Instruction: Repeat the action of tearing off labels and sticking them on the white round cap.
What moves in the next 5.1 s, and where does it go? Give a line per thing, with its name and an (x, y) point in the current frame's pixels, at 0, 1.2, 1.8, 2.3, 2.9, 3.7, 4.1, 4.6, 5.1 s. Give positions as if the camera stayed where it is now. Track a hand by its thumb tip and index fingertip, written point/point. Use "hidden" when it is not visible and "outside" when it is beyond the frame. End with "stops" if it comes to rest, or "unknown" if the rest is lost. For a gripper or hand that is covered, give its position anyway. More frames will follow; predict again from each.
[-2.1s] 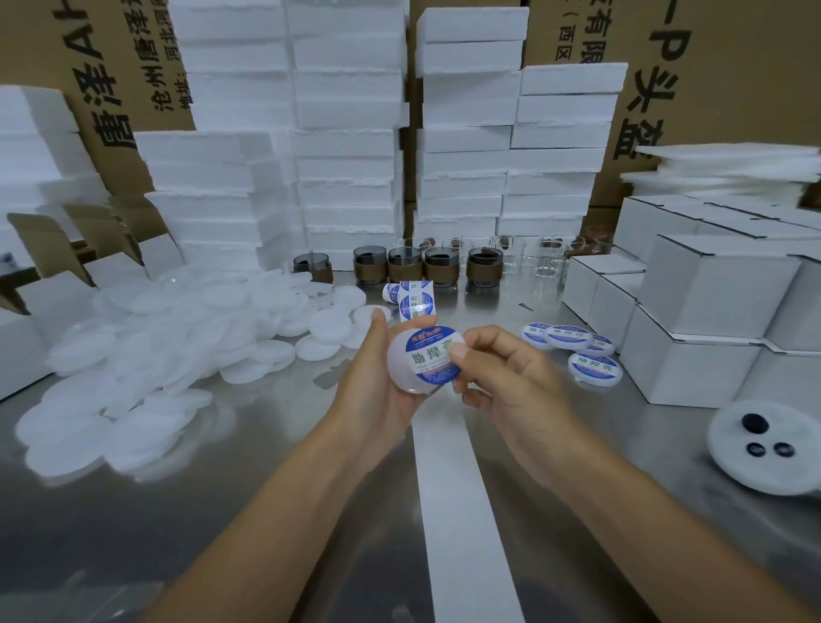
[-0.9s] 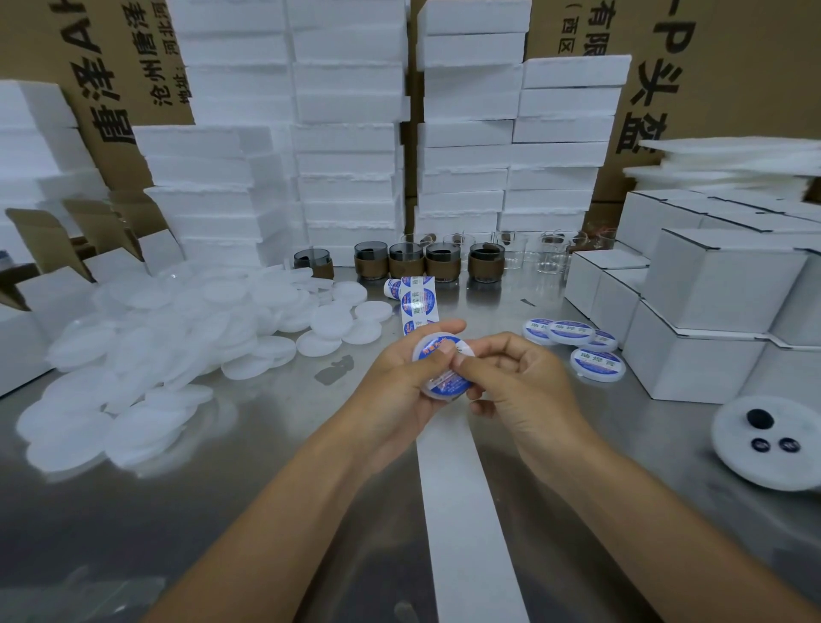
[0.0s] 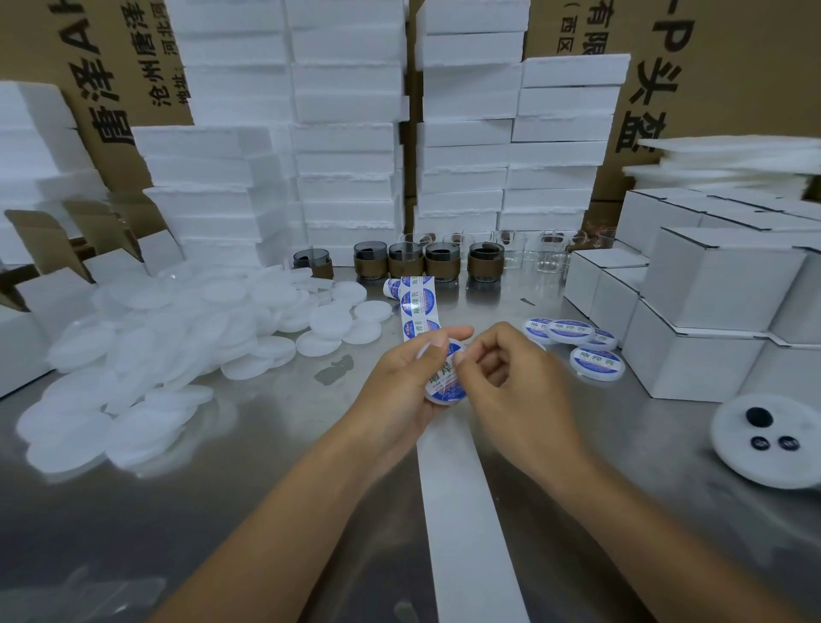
white round cap: (444, 372) (467, 351) (450, 341) (457, 338) (566, 338) (558, 341) stops
white round cap: (318, 343) (318, 343) (318, 343) (318, 343) (318, 343) (318, 343) (318, 343) (312, 344) (344, 358)
blue and white round label: (444, 372) (467, 351) (450, 341) (457, 338) (566, 337) (558, 340) stops
blue and white round label: hidden hidden hidden hidden hidden (450, 409) (449, 439) (444, 423) (444, 423)
left hand: (445, 333)/(476, 329) (468, 356)/(463, 339) (454, 350)/(448, 331) (450, 355)/(450, 327) (451, 383)/(457, 370) (442, 381)/(455, 385) (438, 395)/(436, 365) (372, 342)/(369, 318) (342, 363)/(350, 353)
right hand: (455, 350)/(464, 362) (468, 335)/(468, 347) (460, 346)/(465, 328) (463, 348)/(472, 321) (576, 339)/(574, 334) (441, 407)/(431, 394) (442, 397)/(431, 381) (467, 386)/(443, 372) (473, 383)/(451, 366)

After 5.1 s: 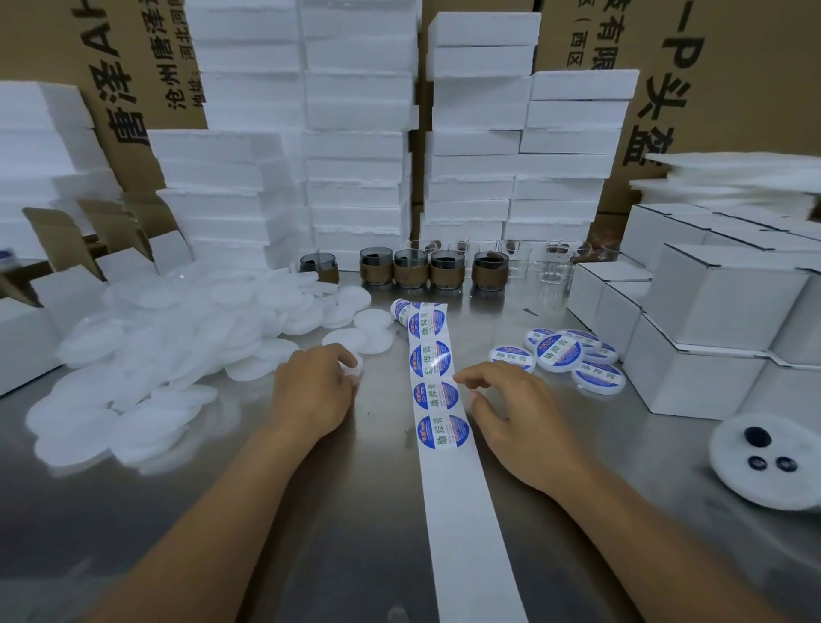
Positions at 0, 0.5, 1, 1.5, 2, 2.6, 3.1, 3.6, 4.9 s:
white round cap: (346, 364) (444, 339) (433, 375) (398, 364) (381, 366) (409, 394) (413, 396) (403, 391) (443, 380)
label backing strip: (454, 473) (454, 473) (454, 473) (463, 480) (498, 480) (469, 482) (470, 484) (450, 476) (449, 487)
blue and white round label: (443, 432) (443, 432) (443, 432) (449, 429) (464, 408) (457, 390) (460, 388) (446, 392) (443, 378)
left hand: (344, 367)/(352, 358) (418, 329)/(427, 313) (438, 349)/(451, 351) (398, 337)/(406, 339) (379, 341)/(387, 335) (440, 358)/(445, 364) (442, 353)/(449, 367) (430, 355)/(434, 360) (417, 323)/(461, 340)
right hand: (473, 392)/(452, 375) (452, 357)/(449, 336) (447, 362)/(434, 363) (437, 409)/(460, 392) (449, 387)/(462, 351) (449, 375)/(457, 349) (451, 373)/(459, 354) (451, 378)/(450, 381) (446, 365)/(459, 359)

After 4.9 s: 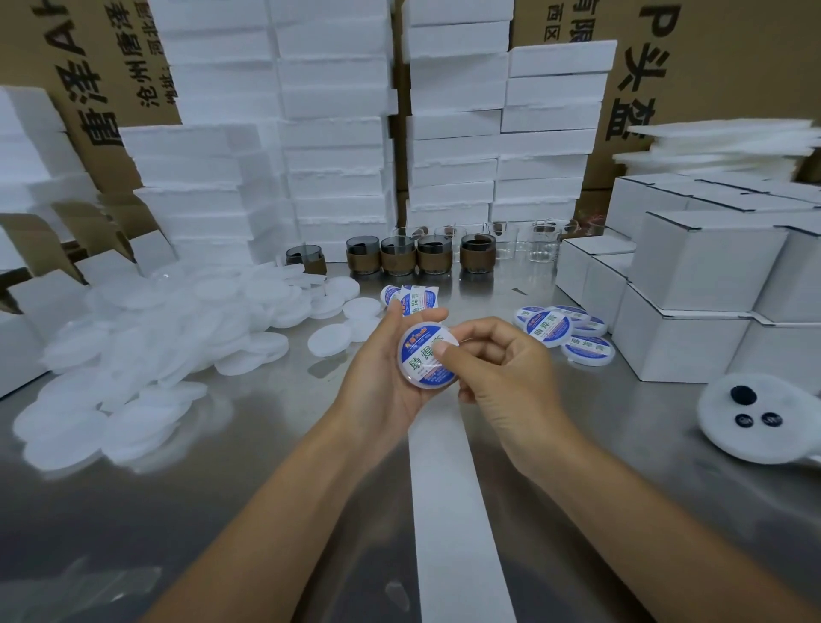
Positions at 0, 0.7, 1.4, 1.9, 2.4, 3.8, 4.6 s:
white round cap: (427, 356) (434, 356) (445, 367) (436, 362) (450, 340) (443, 337) (554, 323)
blue and white round label: (428, 356) (434, 356) (445, 367) (436, 362) (450, 340) (443, 337) (554, 320)
left hand: (401, 304)/(447, 319) (428, 368)/(457, 322) (451, 347)/(477, 328) (426, 322)/(455, 314) (442, 331)/(456, 335) (434, 320)/(439, 319) (338, 331)/(339, 321)
right hand: (433, 344)/(445, 337) (439, 344)/(450, 339) (456, 333)/(467, 349) (441, 331)/(431, 357) (459, 321)/(453, 337) (459, 327)/(455, 313) (560, 325)/(558, 323)

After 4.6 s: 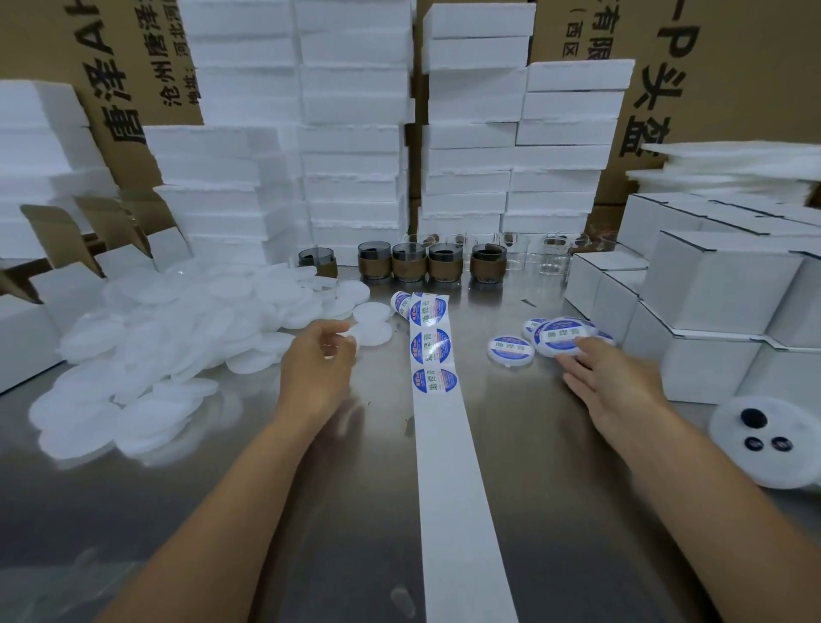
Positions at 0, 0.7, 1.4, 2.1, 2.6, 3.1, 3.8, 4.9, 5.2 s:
white round cap: (564, 337) (549, 332) stops
white round cap: (343, 344) (354, 363) (440, 349) (419, 352) (380, 346) (373, 355) (400, 370) (401, 368) (376, 340)
label backing strip: (448, 460) (448, 460) (448, 460) (448, 460) (447, 456) (475, 459) (452, 464) (456, 460) (449, 465)
blue and white round label: (435, 380) (435, 380) hidden hidden (435, 381) (436, 366) (442, 358) (447, 329) (467, 321)
left hand: (349, 334)/(351, 325) (355, 355)/(358, 345) (455, 379)/(436, 300) (426, 330)/(439, 321) (391, 327)/(397, 307) (382, 322)/(388, 318) (438, 349)/(427, 334) (430, 338)/(430, 342) (370, 291)/(386, 302)
right hand: (570, 339)/(568, 337) (526, 338)/(527, 308) (479, 336)/(470, 335) (450, 356)/(442, 356) (428, 386)/(450, 364) (435, 374)/(443, 344) (448, 357)/(457, 320) (474, 354)/(472, 349) (475, 326)/(479, 329)

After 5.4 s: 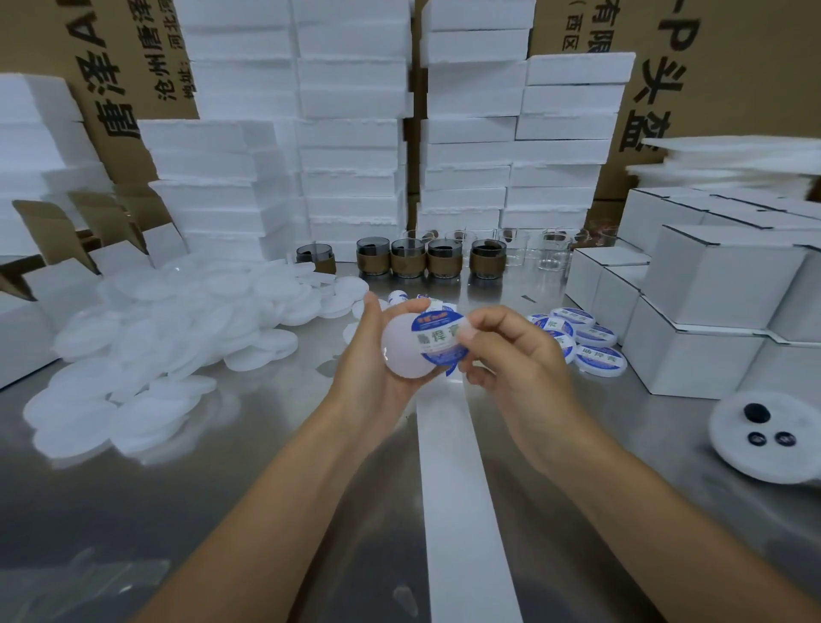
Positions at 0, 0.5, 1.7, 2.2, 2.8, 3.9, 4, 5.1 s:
white round cap: (412, 346) (432, 354) (450, 357) (450, 357) (445, 361) (452, 335) (454, 337) (554, 296)
blue and white round label: (440, 337) (438, 354) (450, 357) (450, 357) (445, 361) (452, 335) (454, 337) (554, 295)
left hand: (372, 292)/(431, 306) (393, 298)/(452, 319) (448, 319)/(473, 315) (448, 347)/(462, 325) (449, 331)/(470, 329) (461, 348)/(464, 324) (464, 350)/(464, 325) (428, 337)/(432, 329)
right hand: (451, 328)/(458, 335) (440, 346)/(448, 340) (452, 342)/(461, 336) (465, 338)/(461, 337) (462, 329)/(465, 354) (475, 321)/(472, 327) (476, 324)/(473, 331) (555, 308)/(567, 286)

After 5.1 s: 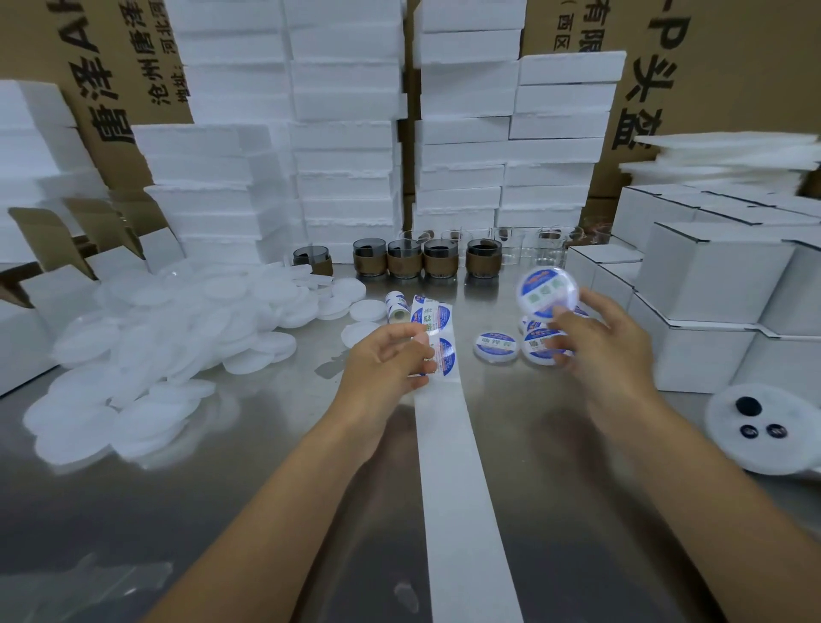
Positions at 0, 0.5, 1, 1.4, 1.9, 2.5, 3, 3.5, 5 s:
white round cap: (548, 294) (571, 329) (590, 326) stops
white round cap: (361, 334) (361, 334) (369, 331) (370, 346) (441, 357) (387, 350) (366, 352) (385, 364) (400, 372)
label backing strip: (449, 460) (449, 460) (449, 460) (449, 460) (449, 460) (447, 453) (456, 450) (431, 455) (453, 458)
blue and white round label: (548, 293) (571, 327) (590, 325) stops
left hand: (425, 336)/(428, 329) (381, 343)/(386, 329) (366, 344)/(364, 323) (367, 349)/(371, 355) (412, 338)/(436, 343) (402, 330)/(408, 312) (380, 333)/(381, 316) (412, 344)/(412, 334) (428, 344)/(431, 350)
right hand: (550, 306)/(561, 284) (572, 325)/(570, 321) (554, 331)/(566, 298) (537, 332)/(541, 297) (459, 348)/(453, 345) (449, 370)/(442, 355) (445, 361)/(435, 338) (448, 348)/(440, 351) (476, 348)/(470, 351)

